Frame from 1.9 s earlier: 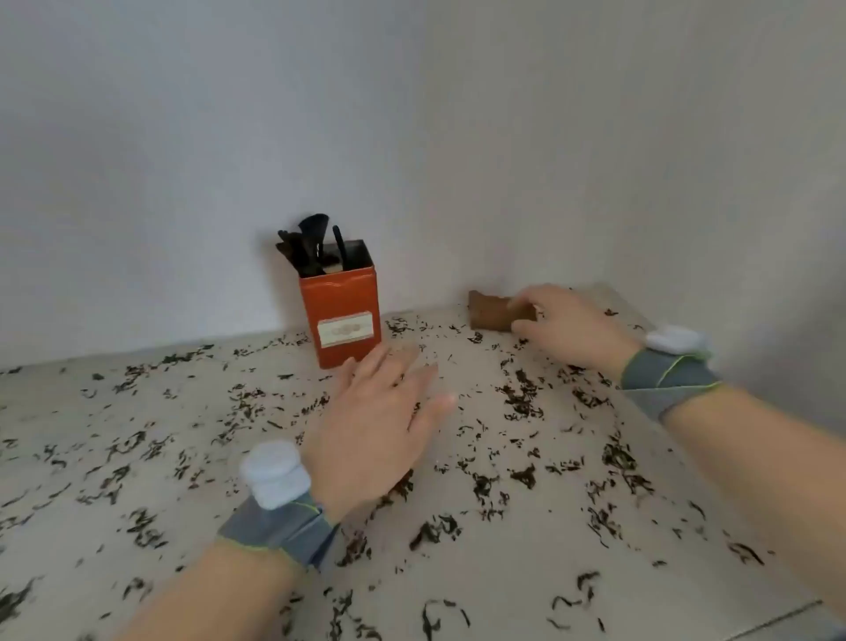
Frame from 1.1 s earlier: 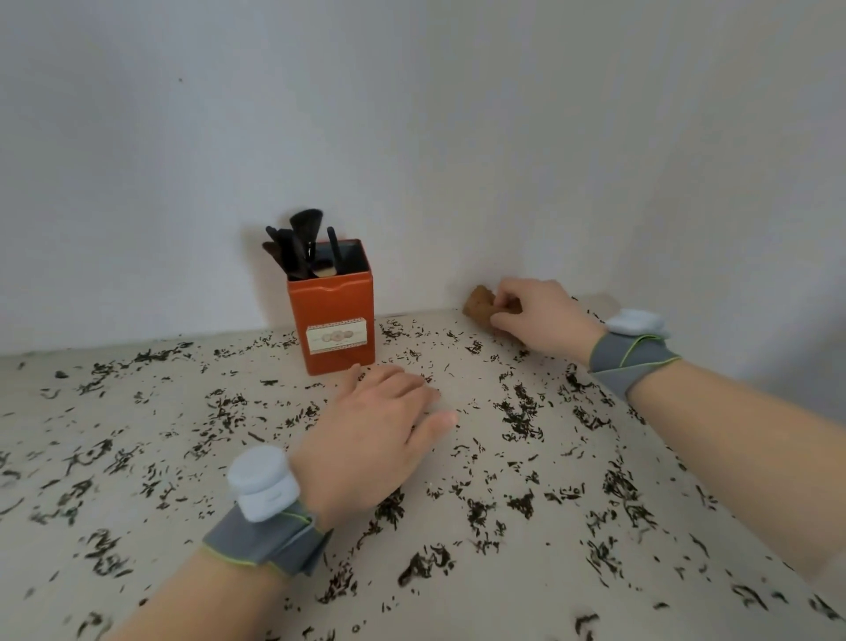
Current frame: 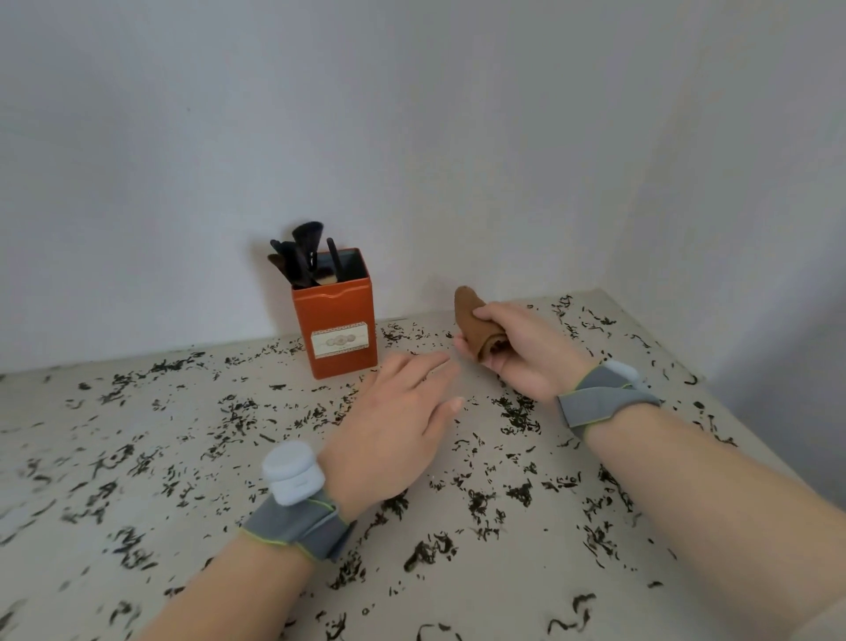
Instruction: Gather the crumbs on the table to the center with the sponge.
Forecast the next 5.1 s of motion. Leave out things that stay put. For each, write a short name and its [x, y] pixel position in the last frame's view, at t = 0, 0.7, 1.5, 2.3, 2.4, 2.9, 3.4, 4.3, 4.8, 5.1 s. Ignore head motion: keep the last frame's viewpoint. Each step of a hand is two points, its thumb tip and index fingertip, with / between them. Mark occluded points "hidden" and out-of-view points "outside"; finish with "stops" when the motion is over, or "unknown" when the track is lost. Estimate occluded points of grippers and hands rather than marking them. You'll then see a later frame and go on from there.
brown sponge: [476, 324] [602, 269] [565, 296] [608, 304] [601, 306] [595, 298] [589, 328] [600, 344] [655, 333] [628, 354]
left hand: [457, 396]/[454, 361] [480, 419]/[479, 392] [483, 432]/[488, 396] stops
right hand: [473, 312]/[473, 311] [604, 276]/[610, 274] [577, 301]/[577, 300] [633, 326]/[622, 322] [622, 328]/[618, 327] [611, 306]/[610, 303] [608, 344]/[608, 347] [617, 363]/[616, 361] [675, 344]/[671, 340] [643, 367]/[644, 371]

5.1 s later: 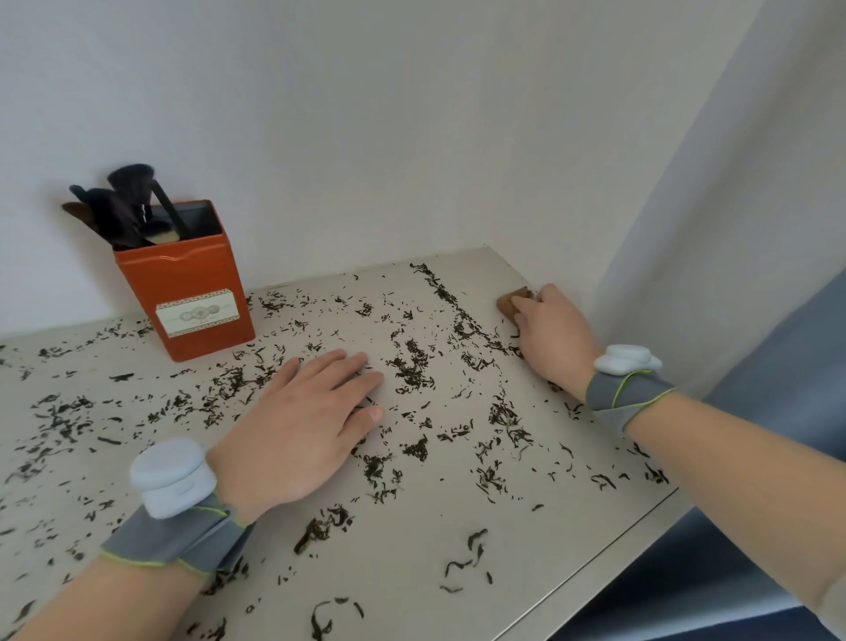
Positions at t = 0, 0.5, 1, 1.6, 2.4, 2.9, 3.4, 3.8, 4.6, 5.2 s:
brown sponge: [512, 304] [540, 296] [528, 324] [568, 321] [543, 336] [586, 363] [540, 363] [641, 390] [589, 372] [622, 400]
right hand: [524, 315]/[526, 319] [552, 302]/[541, 290] [539, 333]/[533, 326] [583, 328]/[572, 314] [557, 347]/[546, 333] [599, 373]/[593, 363] [555, 372]/[545, 358] [659, 402]/[650, 387] [605, 387]/[599, 363] [633, 413]/[629, 396]

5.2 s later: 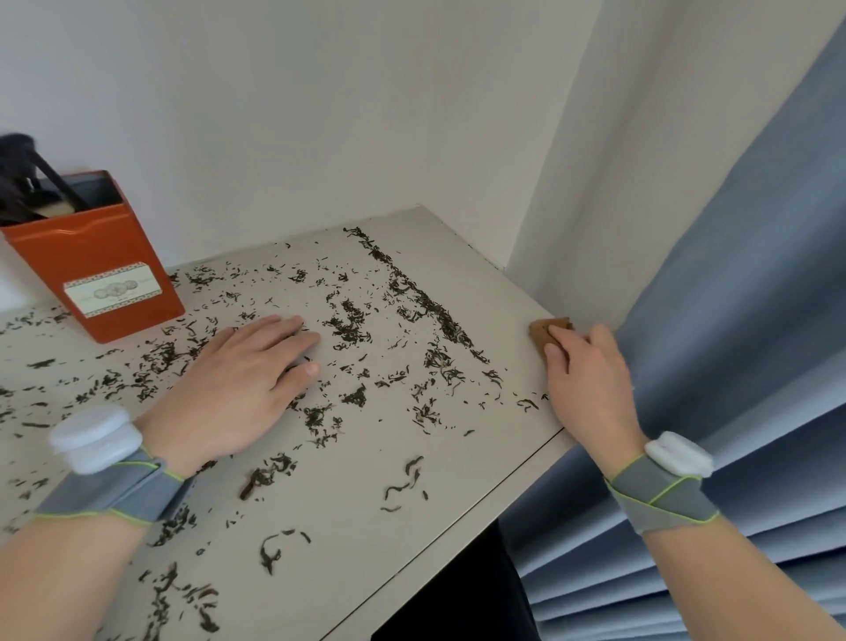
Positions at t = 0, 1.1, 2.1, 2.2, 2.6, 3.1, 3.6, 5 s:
brown sponge: [546, 334] [536, 354] [513, 323] [488, 324] [460, 310] [464, 295] [436, 297] [424, 261]
right hand: [555, 344]/[553, 330] [538, 363]/[535, 350] [519, 331]/[520, 318] [495, 333]/[496, 315] [470, 313]/[465, 292] [472, 302]/[469, 286] [446, 298]/[438, 277] [431, 263]/[429, 253]

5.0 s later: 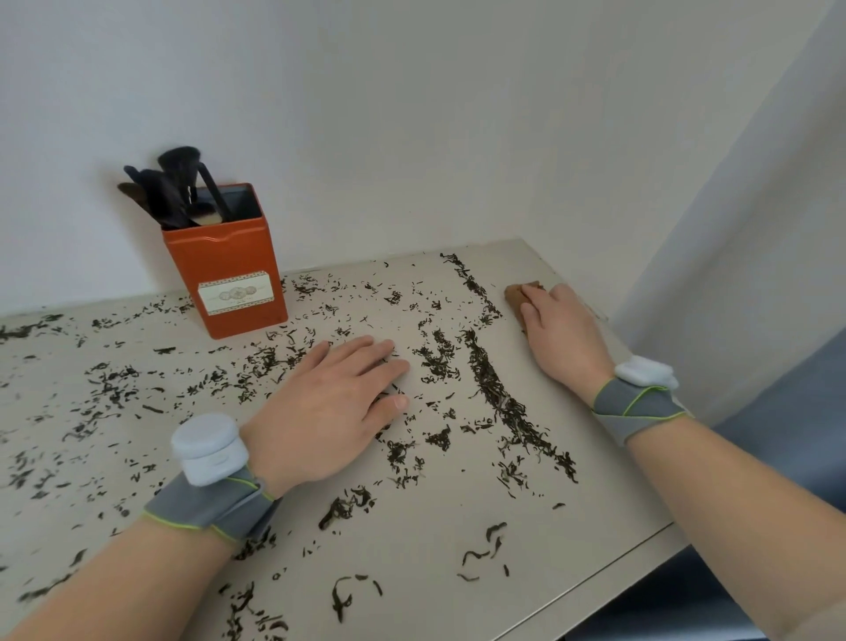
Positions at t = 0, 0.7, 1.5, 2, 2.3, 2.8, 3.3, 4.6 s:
brown sponge: [520, 299] [499, 293] [456, 306] [490, 255] [453, 253] [434, 264] [441, 251] [412, 275]
right hand: [528, 303]/[526, 291] [512, 295]/[502, 275] [470, 311]/[461, 289] [499, 251]/[491, 243] [462, 254]/[458, 241] [449, 266]/[436, 246] [450, 252]/[448, 244] [419, 275]/[417, 263]

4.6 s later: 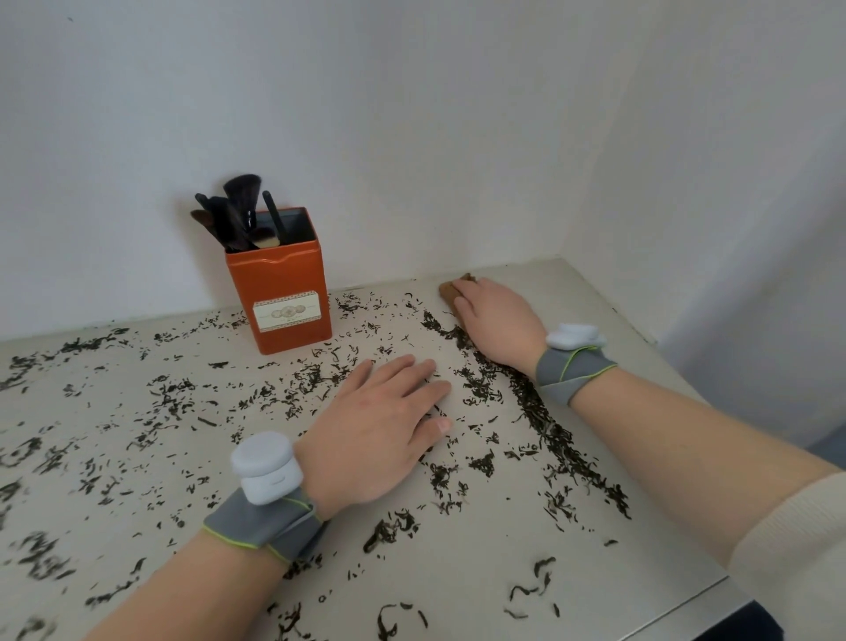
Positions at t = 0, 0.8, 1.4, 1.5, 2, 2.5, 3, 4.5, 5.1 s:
brown sponge: [452, 293] [527, 302] [470, 304] [499, 299] [517, 332] [520, 322] [522, 353] [550, 373] [530, 402]
right hand: [460, 294]/[457, 282] [537, 305]/[533, 291] [483, 307]/[472, 289] [513, 299]/[501, 284] [527, 338]/[519, 317] [533, 326]/[520, 304] [532, 363]/[524, 336] [566, 380]/[551, 348] [543, 419]/[533, 386]

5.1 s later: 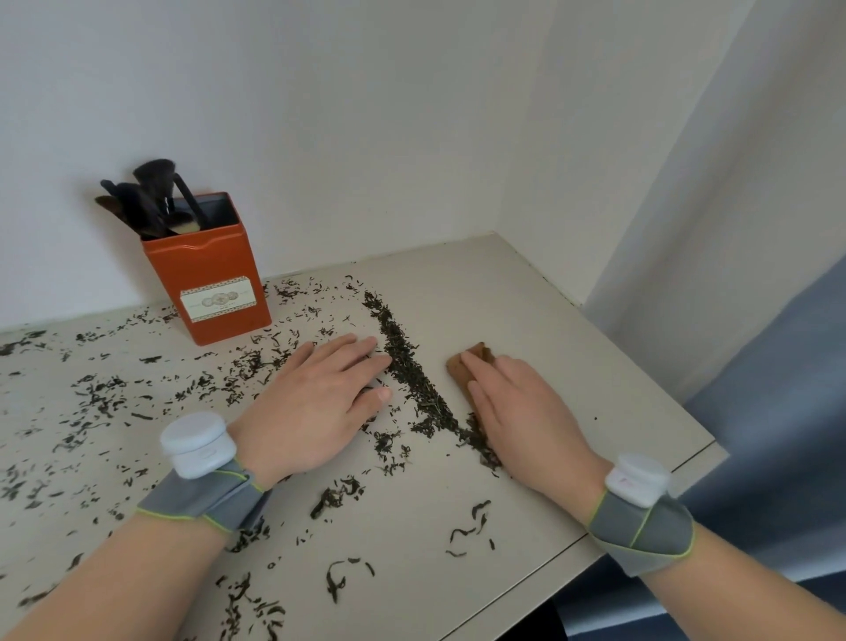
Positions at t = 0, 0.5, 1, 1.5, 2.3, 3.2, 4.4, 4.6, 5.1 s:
brown sponge: [465, 367] [550, 349] [513, 389] [464, 391] [423, 449] [421, 432] [495, 366] [459, 371] [437, 378]
left hand: [384, 383]/[390, 347] [383, 383]/[390, 346] [383, 385]/[389, 347] [387, 376]/[390, 346] [293, 464]/[307, 404] [294, 469]/[305, 408] [304, 438]/[311, 388] [303, 438]/[312, 387] [305, 442]/[315, 395]
right hand: [476, 381]/[469, 353] [565, 351]/[553, 325] [524, 406]/[518, 373] [480, 405]/[469, 368] [437, 476]/[431, 434] [432, 454]/[429, 432] [505, 367]/[501, 347] [467, 377]/[464, 355] [448, 378]/[437, 350]

